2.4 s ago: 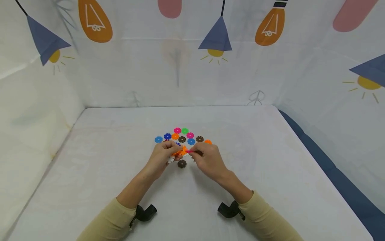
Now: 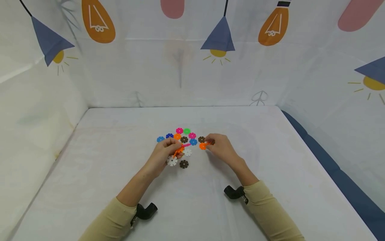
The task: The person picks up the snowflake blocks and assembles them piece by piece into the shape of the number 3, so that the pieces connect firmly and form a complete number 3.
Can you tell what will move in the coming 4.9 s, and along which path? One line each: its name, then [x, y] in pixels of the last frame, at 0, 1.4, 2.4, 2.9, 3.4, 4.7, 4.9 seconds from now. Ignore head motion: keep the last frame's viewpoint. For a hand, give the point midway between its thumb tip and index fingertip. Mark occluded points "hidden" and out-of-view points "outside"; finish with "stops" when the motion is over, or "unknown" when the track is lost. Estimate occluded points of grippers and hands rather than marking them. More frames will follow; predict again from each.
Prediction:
orange snowflake block: hidden [210, 145] [204, 142] [198, 145] [196, 147] [195, 151] [195, 152]
right hand: [207, 145] [209, 147] [202, 143] [198, 145] [195, 146] [194, 150] [194, 150]

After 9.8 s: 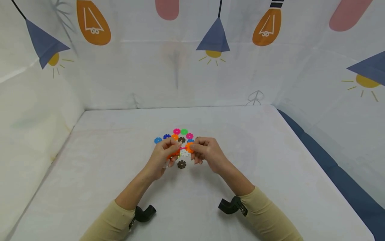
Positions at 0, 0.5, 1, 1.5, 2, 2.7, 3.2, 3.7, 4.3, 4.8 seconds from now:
right hand: [192, 150] [193, 151] [191, 150] [191, 150] [190, 151] [189, 150] [201, 147] [200, 148] [201, 151] [203, 156]

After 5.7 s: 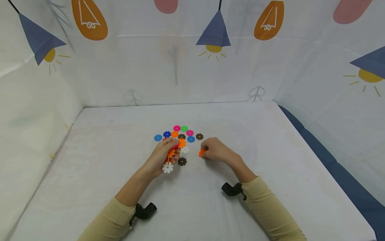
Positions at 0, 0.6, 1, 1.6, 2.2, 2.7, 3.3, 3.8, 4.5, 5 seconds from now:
orange snowflake block: [202, 153] [197, 144] [194, 142] [190, 143] [189, 144] [188, 146] [187, 147] [187, 144] [185, 141] [181, 139]
right hand: [204, 158] [197, 149] [194, 146] [191, 148] [189, 148] [188, 149] [187, 150] [186, 148] [188, 146] [185, 151]

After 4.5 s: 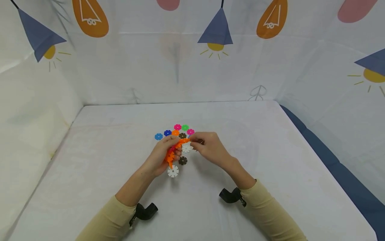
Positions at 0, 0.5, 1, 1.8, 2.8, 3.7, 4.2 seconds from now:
white snowflake block: [186, 149] [186, 149] [186, 150] [189, 149] [191, 139] stops
right hand: [189, 145] [186, 150] [186, 155] [189, 153] [191, 138] stops

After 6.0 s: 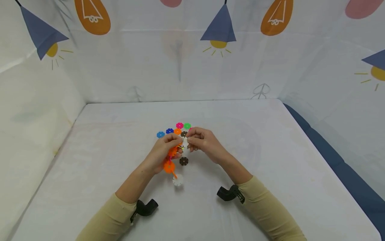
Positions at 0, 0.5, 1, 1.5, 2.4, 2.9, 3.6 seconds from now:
brown snowflake block: [183, 161] [183, 161] [180, 164] [181, 165] [189, 139] stops
right hand: [187, 140] [183, 162] [180, 166] [179, 166] [189, 142] stops

